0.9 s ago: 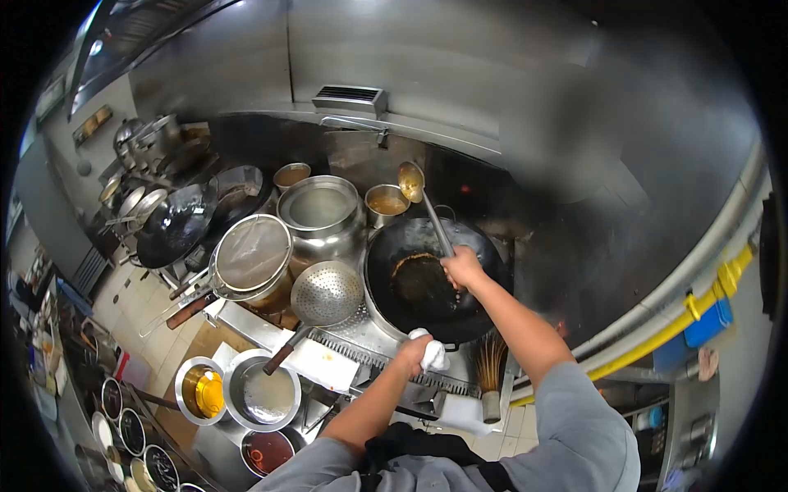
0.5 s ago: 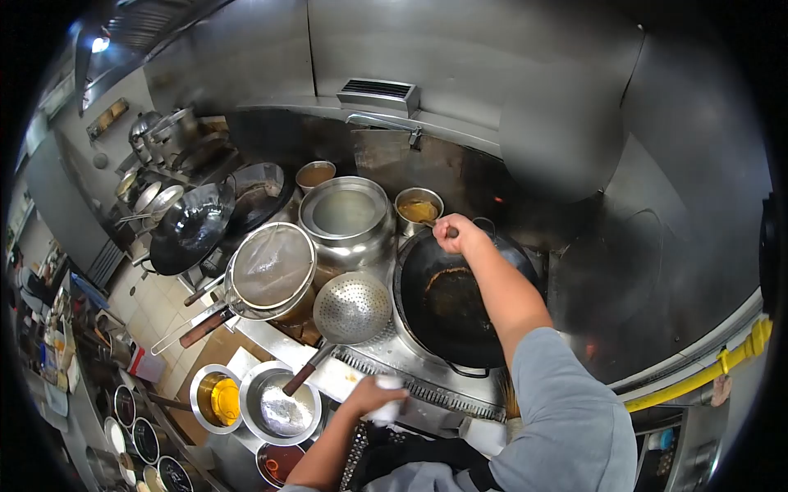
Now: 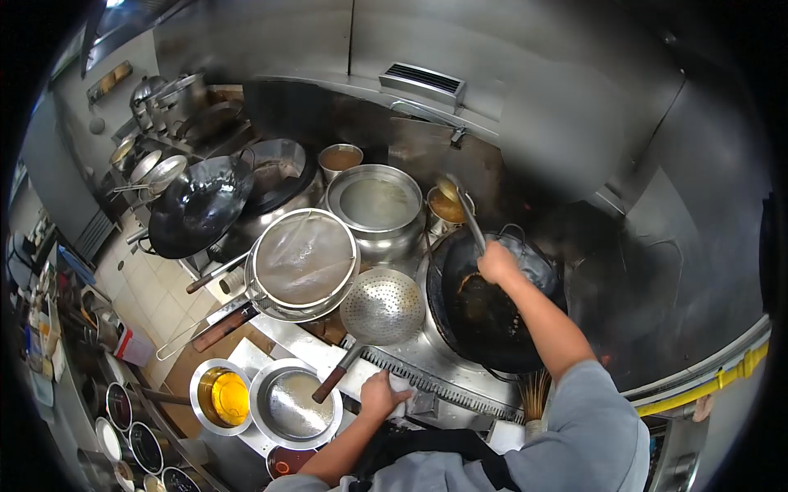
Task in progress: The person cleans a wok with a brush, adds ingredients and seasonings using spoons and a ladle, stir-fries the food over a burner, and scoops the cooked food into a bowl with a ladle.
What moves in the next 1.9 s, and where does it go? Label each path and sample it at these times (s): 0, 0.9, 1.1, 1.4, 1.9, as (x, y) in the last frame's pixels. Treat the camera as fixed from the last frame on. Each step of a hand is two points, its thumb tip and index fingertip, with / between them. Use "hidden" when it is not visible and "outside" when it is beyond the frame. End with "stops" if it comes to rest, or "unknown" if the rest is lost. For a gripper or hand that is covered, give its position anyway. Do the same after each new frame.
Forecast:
long-handled metal ladle: (463, 205) (499, 296) (519, 336) (542, 356) (416, 222)
left hand: (410, 394)/(389, 375) (469, 443)/(468, 441) (438, 453)/(442, 450) outside outside
right hand: (487, 253)/(487, 244) (576, 330)/(546, 332) (594, 360)/(567, 365) (582, 388)/(576, 386) (439, 272)/(442, 271)

